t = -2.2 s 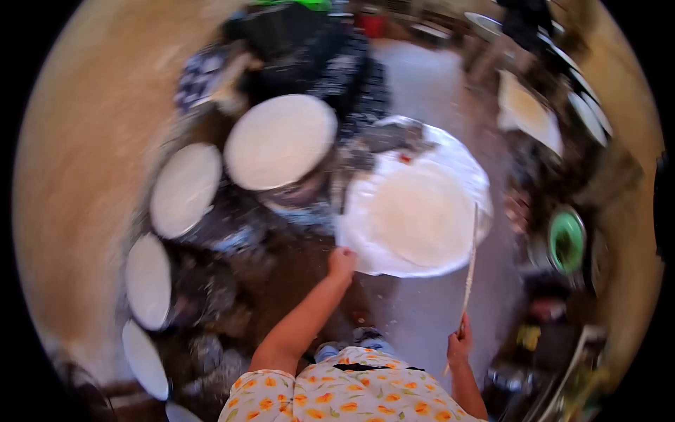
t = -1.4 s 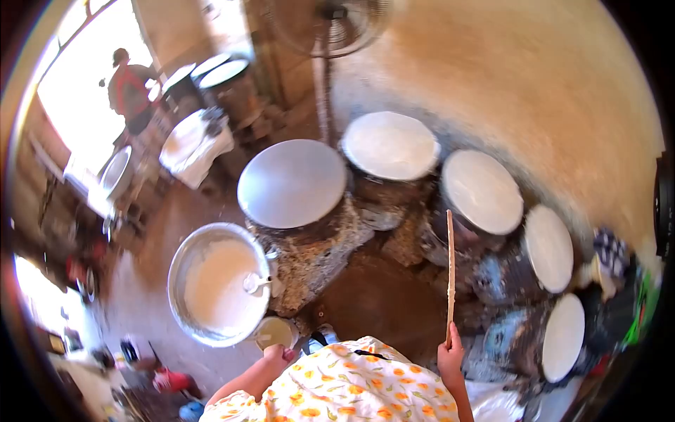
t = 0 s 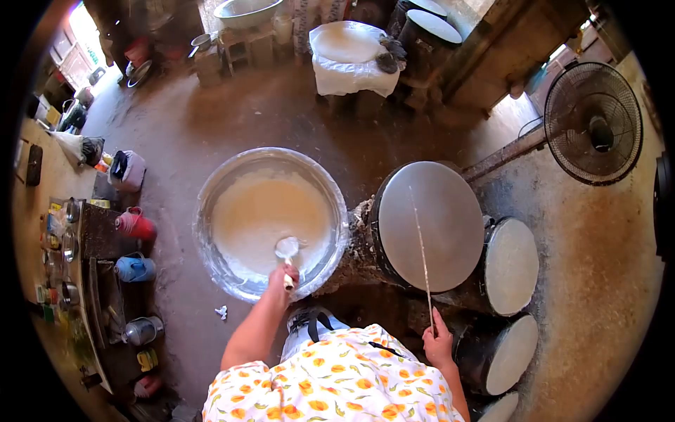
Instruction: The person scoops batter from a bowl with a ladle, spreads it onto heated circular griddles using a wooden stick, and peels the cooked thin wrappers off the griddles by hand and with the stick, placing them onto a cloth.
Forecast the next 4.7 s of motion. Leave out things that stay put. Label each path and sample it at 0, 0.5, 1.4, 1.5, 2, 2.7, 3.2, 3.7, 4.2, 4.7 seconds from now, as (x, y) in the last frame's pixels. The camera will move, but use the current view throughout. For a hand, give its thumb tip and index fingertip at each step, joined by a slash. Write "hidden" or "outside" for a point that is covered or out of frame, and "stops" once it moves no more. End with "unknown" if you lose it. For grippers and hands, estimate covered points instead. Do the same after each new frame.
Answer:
long flat wooden stick: (424, 260) (431, 265) (403, 240) (400, 242) (387, 251) (397, 254) (473, 275) (469, 282) (471, 276) (469, 275)
ladle with wooden handle: (288, 264) (263, 216) (231, 261) (235, 272) (245, 281) (343, 258) (479, 256) (474, 226) (491, 197) (441, 211)
left hand: (287, 264)/(286, 266) (262, 211)/(262, 213) (225, 276)/(237, 275) (227, 285)/(240, 285) (239, 289)/(245, 290) (323, 283)/(323, 288) (462, 271)/(464, 264) (442, 240)/(453, 220) (465, 221)/(471, 204) (419, 231)/(425, 228)
right hand: (428, 333)/(434, 309) (430, 340)/(436, 318) (429, 309)/(429, 290) (428, 310)/(428, 291) (421, 316)/(419, 299) (426, 318)/(428, 304) (454, 338)/(468, 319) (447, 347)/(459, 330) (450, 329)/(462, 311) (449, 312)/(462, 295)

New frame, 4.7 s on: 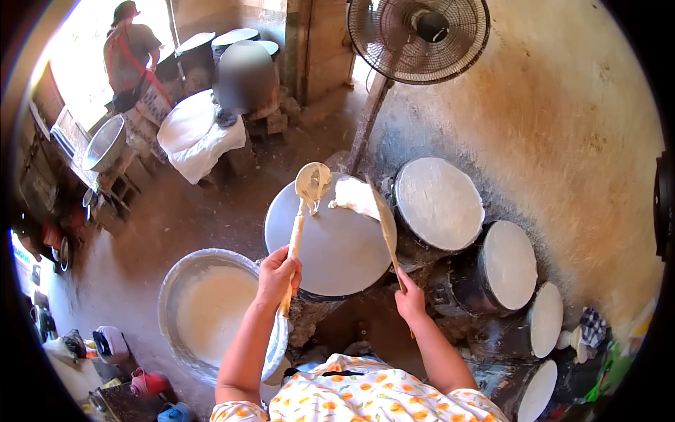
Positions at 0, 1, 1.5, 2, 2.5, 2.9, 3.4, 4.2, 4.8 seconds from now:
long flat wooden stick: (391, 248) (328, 227) (329, 224) (330, 251) (345, 264) (354, 266) (369, 252) (374, 293) (381, 291)
ladle with wooden handle: (297, 232) (254, 224) (262, 229) (273, 249) (266, 277) (257, 301) (272, 323) (257, 320) (250, 318)
left hand: (295, 260)/(301, 252) (248, 262)/(263, 247) (252, 271)/(271, 257) (275, 287)/(282, 274) (275, 312)/(279, 296) (272, 342)/(279, 315) (286, 355)/(289, 339) (254, 352)/(265, 338) (246, 348)/(258, 337)
right hand: (399, 291)/(398, 268) (361, 272)/(350, 252) (371, 261)/(357, 244) (384, 272)/(366, 259) (411, 271)/(387, 265) (420, 265)/(396, 262) (422, 262)/(403, 255) (410, 332)/(396, 322) (407, 344)/(397, 330)

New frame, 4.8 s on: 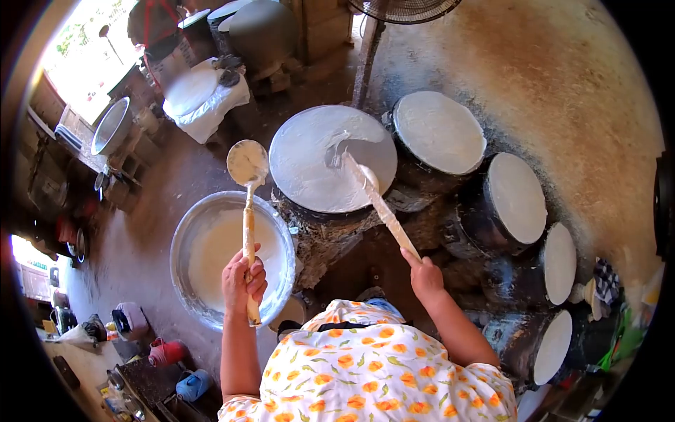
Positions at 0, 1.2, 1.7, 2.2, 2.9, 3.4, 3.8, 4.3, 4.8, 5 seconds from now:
long flat wooden stick: (384, 211) (376, 141) (396, 156) (357, 170) (357, 191) (348, 214) (372, 177) (388, 208) (359, 157) (316, 183)
ladle with wooden handle: (249, 225) (276, 200) (255, 201) (293, 202) (291, 186) (304, 223) (264, 243) (223, 300) (231, 310) (233, 311)
left hand: (244, 257)/(257, 247) (276, 237)/(287, 226) (256, 244)/(273, 223) (284, 240)/(292, 229) (289, 212)/(294, 218) (299, 243)/(308, 242) (253, 292)/(276, 275) (226, 323)/(235, 311) (234, 330)/(243, 320) (235, 328)/(242, 319)
right hand: (415, 268)/(403, 252) (411, 184)/(401, 168) (416, 204)/(410, 181) (386, 219)/(376, 197) (412, 228)/(394, 210) (379, 254)/(366, 230) (395, 220)/(386, 197) (393, 220)/(380, 196) (377, 192)/(367, 169) (363, 219)/(344, 200)

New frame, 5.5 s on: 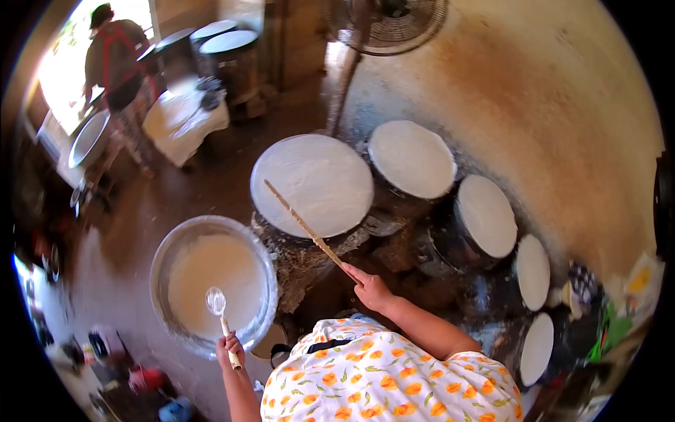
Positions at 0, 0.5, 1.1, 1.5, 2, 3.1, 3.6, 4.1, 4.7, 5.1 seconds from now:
long flat wooden stick: (314, 236) (399, 242) (479, 269) (483, 270) (498, 290) (506, 340) outside outside (506, 369) (472, 280)
ladle with wooden handle: (225, 327) (256, 314) (255, 308) stops
thin round cooked wrapper: (411, 158) (411, 158) (411, 158) (411, 158) (408, 160) (528, 252) outside outside outside outside
left hand: (223, 335)/(230, 331) (263, 311)/(266, 310) (392, 263)/(391, 264) (439, 191)/(436, 185) (456, 174)/(449, 167) (542, 237)/(543, 238) (552, 402)/(550, 404) (470, 407)/(469, 408) (443, 318)/(444, 311) (301, 357)/(301, 355)
right hand: (356, 284)/(346, 262) (412, 306)/(415, 284) (474, 318)/(481, 296) (478, 321)/(488, 304) (481, 336)/(494, 322) (480, 374)/(498, 365) outside outside (478, 398)/(490, 389) (472, 334)/(475, 319)

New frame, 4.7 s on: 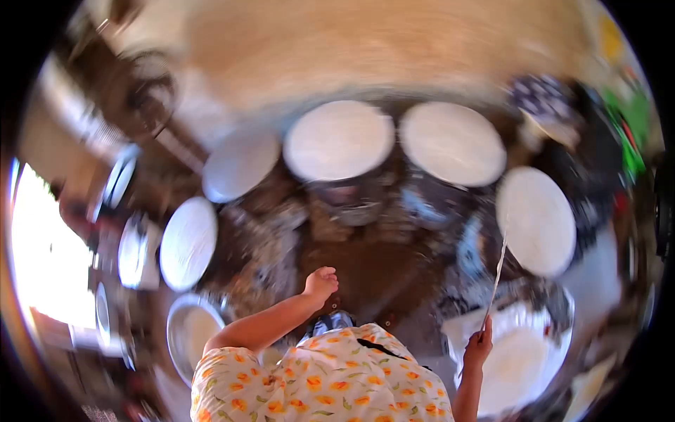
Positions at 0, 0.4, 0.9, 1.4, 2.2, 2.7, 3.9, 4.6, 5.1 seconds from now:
long flat wooden stick: (497, 280) (336, 223) (231, 263) (220, 268) (206, 297) (177, 323) (412, 181) (528, 239) (539, 263)
ladle with wooden handle: (227, 346) (227, 346) (215, 350) (186, 356) (165, 383) (170, 391) (229, 193) (392, 119) (431, 139)
left hand: (335, 279)/(335, 271) (264, 367)/(267, 366) (219, 350)/(218, 351) (194, 362)/(194, 362) (175, 397)/(178, 395) (183, 407)/(185, 405) (207, 238)/(219, 234) (348, 139)/(358, 144) (391, 149)/(397, 159)
right hand: (476, 336)/(488, 317) (377, 280)/(369, 261) (270, 289)/(254, 278) (260, 289)/(242, 280) (246, 294)/(227, 292) (204, 314)/(191, 318) (412, 235)/(419, 207) (503, 271)/(520, 255) (516, 300)/(528, 282)

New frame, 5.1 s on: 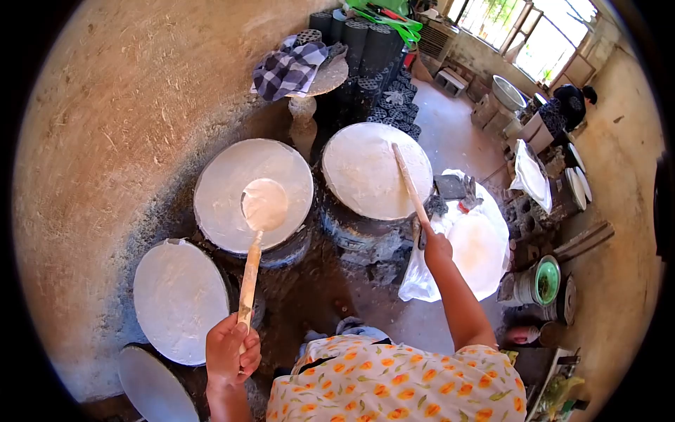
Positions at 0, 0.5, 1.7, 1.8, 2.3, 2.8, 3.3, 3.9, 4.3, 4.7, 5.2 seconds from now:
long flat wooden stick: (417, 200) (394, 168) (381, 199) (390, 198) (250, 238) (150, 378) (165, 373) (158, 371) (141, 379) (158, 377) (165, 413)
ladle with wooden handle: (252, 264) (278, 250) (271, 247) (273, 252) (189, 357) outside (147, 406) hidden outside outside outside
left hand: (243, 321)/(253, 316) (272, 306)/(279, 300) (274, 310)/(282, 307) (272, 313)/(278, 308) (227, 401)/(234, 398) outside outside/(166, 420) outside outside outside outside
right hand: (431, 241)/(425, 221) (414, 199)/(402, 182) (416, 245)/(402, 227) (418, 242)/(407, 222) (335, 262)/(311, 255) (213, 371)/(188, 380) (214, 376)/(190, 372) (212, 372)/(190, 372) (171, 380)/(155, 377) (191, 385)/(174, 378) (188, 403)/(175, 406)

